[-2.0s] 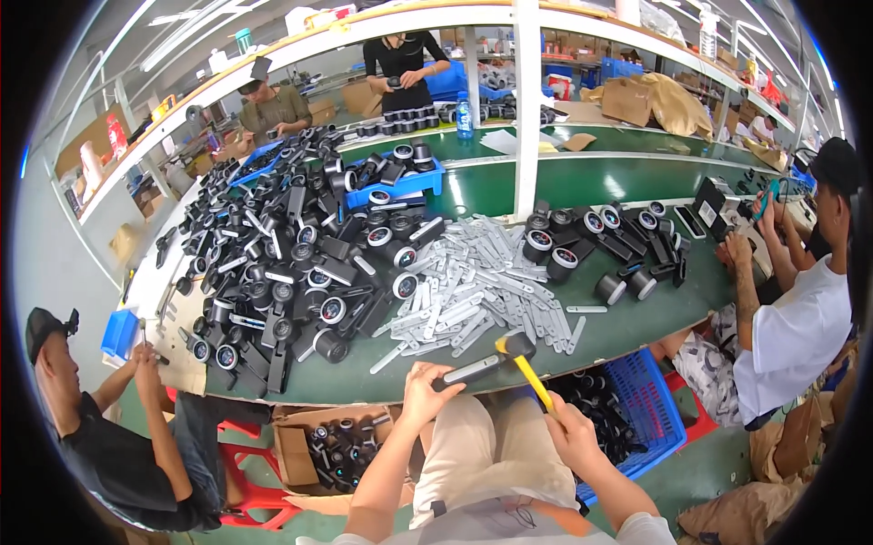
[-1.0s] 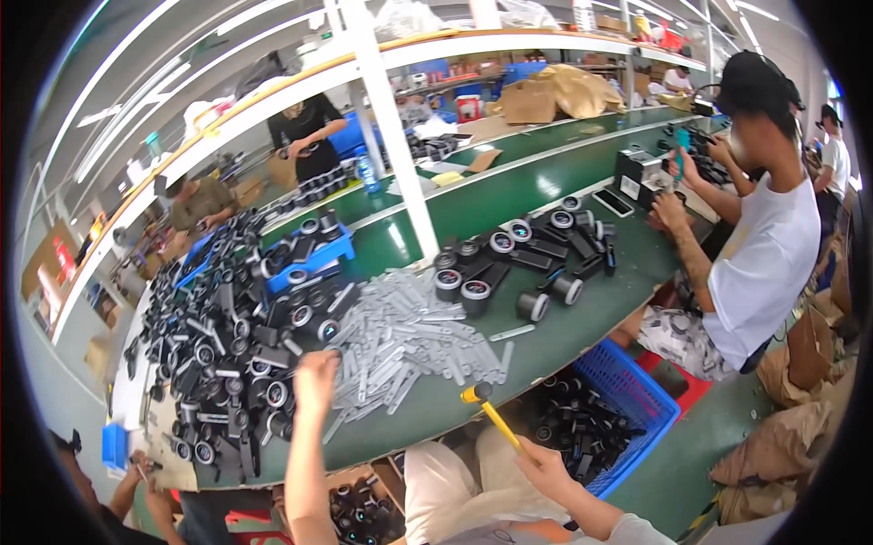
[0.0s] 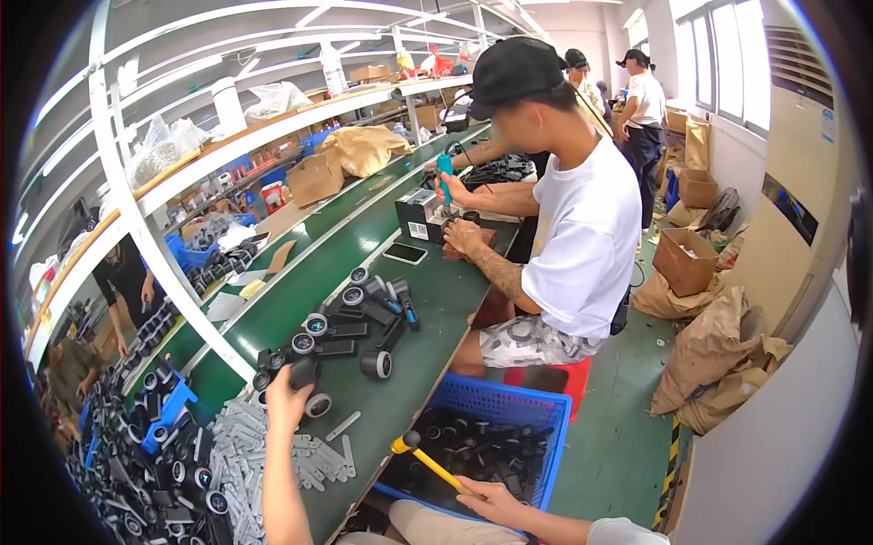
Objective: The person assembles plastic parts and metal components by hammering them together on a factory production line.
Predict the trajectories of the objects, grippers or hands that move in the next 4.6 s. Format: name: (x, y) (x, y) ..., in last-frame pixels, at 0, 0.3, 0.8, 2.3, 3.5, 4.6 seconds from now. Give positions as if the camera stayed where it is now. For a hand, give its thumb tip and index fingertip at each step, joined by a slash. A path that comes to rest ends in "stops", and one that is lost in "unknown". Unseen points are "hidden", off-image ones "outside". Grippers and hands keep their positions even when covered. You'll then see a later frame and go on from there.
yellow-handled mallet: (434, 466) (405, 484) (373, 504) (367, 510) (342, 503) (338, 522)
black handheld fan body: (300, 376) (275, 490) (286, 526) (312, 498) (315, 495) (321, 499)
left hand: (308, 388)/(296, 367) (264, 523)/(264, 494) outside/(302, 540) (307, 522)/(303, 520) (316, 511)/(311, 509) (327, 528)/(312, 522)
right hand: (459, 499)/(456, 475) (438, 518)/(433, 494) (416, 534)/(403, 513) (412, 532)/(401, 514) (389, 521)/(369, 502) (387, 532)/(362, 518)

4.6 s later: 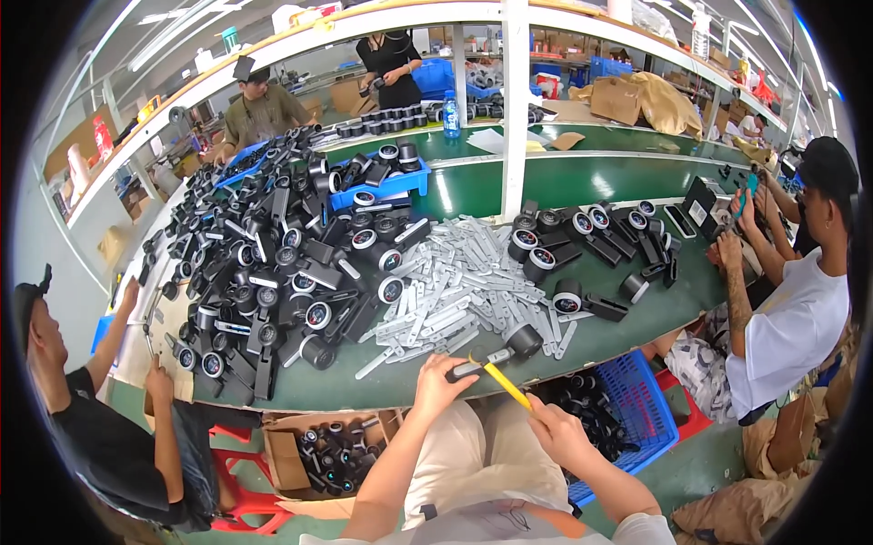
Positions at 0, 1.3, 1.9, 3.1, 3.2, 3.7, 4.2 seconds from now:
yellow-handled mallet: (505, 381) (536, 366) (545, 375) (594, 394) (586, 393) (553, 390) (515, 404)
black handheld fan body: (499, 352) (501, 348) (247, 241) hidden hidden hidden hidden
black handheld fan body: (584, 301) (584, 301) (584, 301) (549, 285) (524, 306) (477, 362) (477, 362)
gray metal strip: (486, 361) (483, 357) (241, 248) hidden hidden hidden hidden
left hand: (474, 377)/(465, 362) (477, 373)/(467, 357) (259, 273)/(241, 257) (539, 328)/(554, 306) (506, 352)/(526, 325) (462, 341)/(455, 326) (430, 303)/(430, 298)
right hand: (534, 419)/(532, 394) (555, 409)/(558, 386) (552, 421)/(557, 398) (584, 441)/(592, 419) (578, 441)/(585, 418) (554, 438)/(558, 415) (533, 448)/(535, 428)

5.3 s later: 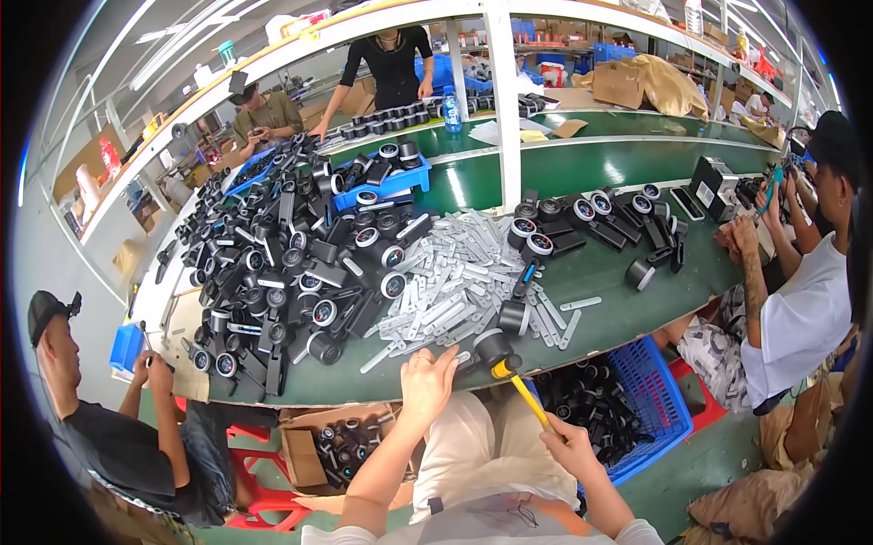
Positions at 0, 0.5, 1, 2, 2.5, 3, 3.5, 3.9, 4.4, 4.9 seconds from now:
yellow-handled mallet: (525, 394) (514, 384) (501, 372) (481, 391) (465, 391) (454, 396) (474, 389) (495, 377) (528, 371) (540, 393)
black handheld fan body: (477, 356) (476, 354) (479, 354) (475, 359) (476, 356) (475, 354) (474, 355) (471, 353) (234, 272) hidden
left hand: (455, 363)/(454, 347) (456, 366)/(457, 349) (459, 364)/(457, 355) (449, 383)/(440, 367) (449, 382)/(437, 371) (451, 380)/(438, 364) (449, 379)/(439, 366) (445, 375)/(435, 359) (245, 294)/(218, 280) (486, 297)/(509, 278)
right hand: (542, 438)/(543, 412) (530, 427)/(534, 403) (525, 414)/(525, 386) (514, 428)/(509, 402) (498, 427)/(492, 402) (490, 429)/(484, 405) (507, 427)/(503, 399) (524, 414)/(522, 389) (542, 416)/(542, 391) (546, 440)/(554, 415)

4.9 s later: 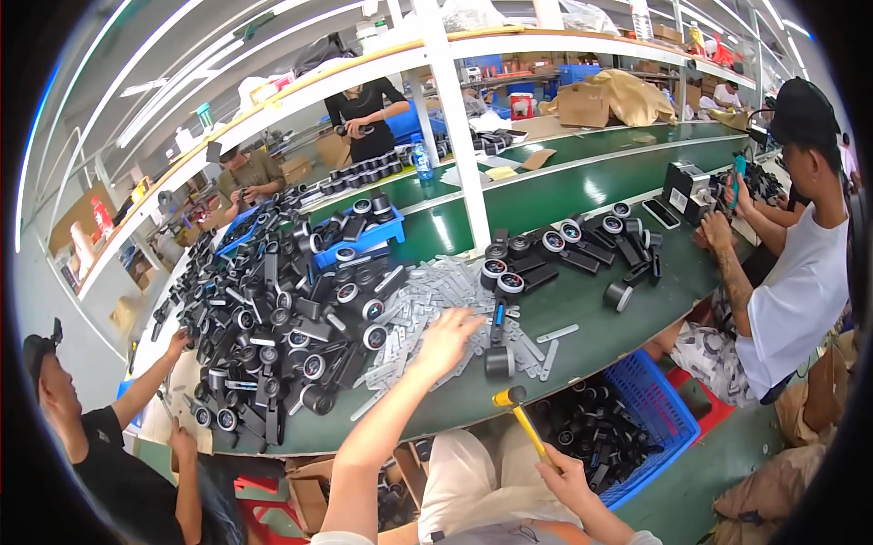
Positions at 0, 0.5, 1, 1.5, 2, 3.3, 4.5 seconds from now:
yellow-handled mallet: (525, 424) (552, 421) (575, 393) (587, 397) (580, 400) (502, 409) (480, 390)
black handheld fan body: (499, 343) (500, 347) (457, 373) (446, 385) stops
gray metal strip: (557, 334) (557, 334) (557, 334) (559, 332) (484, 358) (439, 386) (443, 395)
left hand: (461, 340)/(481, 319) (468, 356)/(470, 333) (447, 392)/(433, 369) (557, 332)/(554, 330) (474, 359)/(482, 348) (440, 389)/(437, 381) (451, 402)/(429, 383)
right hand: (537, 468)/(542, 443) (558, 466)/(565, 442) (580, 431)/(586, 413) (585, 439)/(590, 417) (579, 445)/(584, 424) (520, 451)/(523, 425) (510, 428)/(507, 401)

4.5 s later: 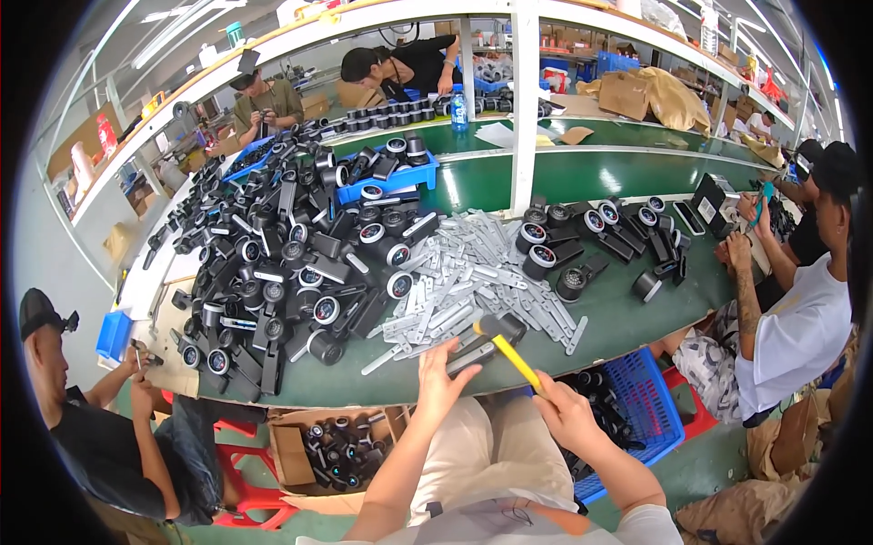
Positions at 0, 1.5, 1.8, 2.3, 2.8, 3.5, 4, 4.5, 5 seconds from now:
yellow-handled mallet: (513, 357) (479, 394) (501, 384) (501, 378) (536, 368) (554, 386) (609, 388) (608, 397) (580, 386)
black handheld fan body: (490, 342) (486, 345) (489, 348) (488, 346) (445, 353) hidden hidden hidden hidden
black handheld fan body: hidden hidden hidden hidden hidden (596, 257) (594, 252) (612, 241) (481, 357)
gray metal strip: (471, 357) (475, 354) (468, 361) (464, 361) (429, 361) hidden hidden hidden hidden
left hand: (474, 365)/(456, 341) (470, 373)/(457, 359) (468, 374)/(458, 361) (466, 373)/(454, 359) (430, 372)/(418, 361) (484, 317)/(483, 306) (598, 264)/(608, 252) (608, 250)/(612, 227) (455, 379)/(477, 380)
right hand: (537, 401)/(539, 372) (512, 428)/(508, 403) (522, 425)/(522, 399) (526, 417)/(526, 392) (552, 412)/(554, 388) (558, 431)/(567, 408) (599, 432)/(605, 414) (598, 441)/(605, 422) (576, 434)/(581, 411)

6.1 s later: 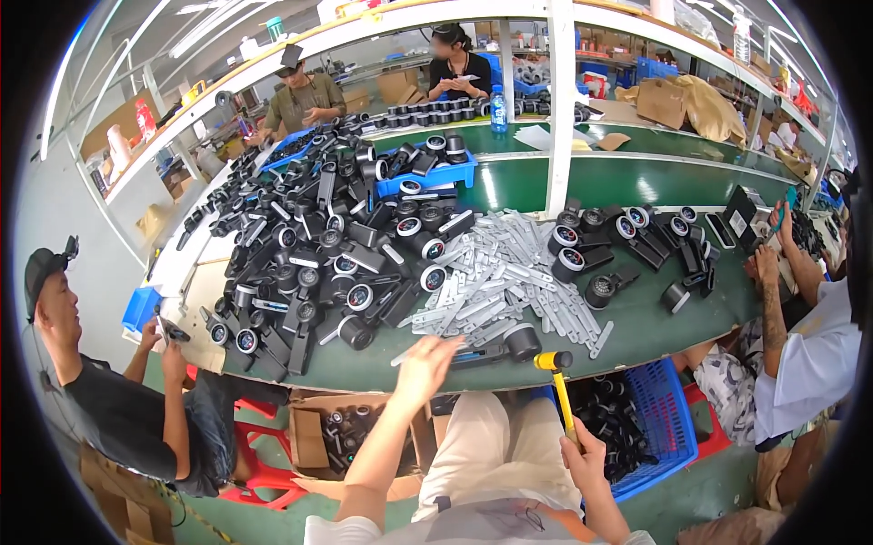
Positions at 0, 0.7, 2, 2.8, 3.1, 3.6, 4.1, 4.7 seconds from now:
yellow-handled mallet: (562, 392) (548, 390) (523, 375) (502, 385) (483, 390) (496, 387) (527, 377) (556, 377)
black handheld fan body: (499, 349) (503, 347) (504, 351) (504, 350) (504, 347) (504, 347) (503, 350) (354, 266)
gray metal strip: (408, 358) (484, 352) (479, 361) (485, 359) (485, 358) (489, 357) (478, 361) (341, 283)
left hand: (453, 353)/(458, 338) (484, 356)/(486, 344) (481, 374)/(474, 358) (481, 373)/(472, 356) (483, 373)/(473, 358) (479, 373)/(471, 356) (479, 374)/(473, 359) (344, 301)/(330, 289)
right hand: (562, 441)/(569, 416) (554, 439)/(561, 414) (543, 421)/(546, 393) (526, 426)/(527, 400) (515, 428)/(514, 402) (522, 426)/(522, 400) (546, 418)/(551, 392) (565, 423)/(570, 400)

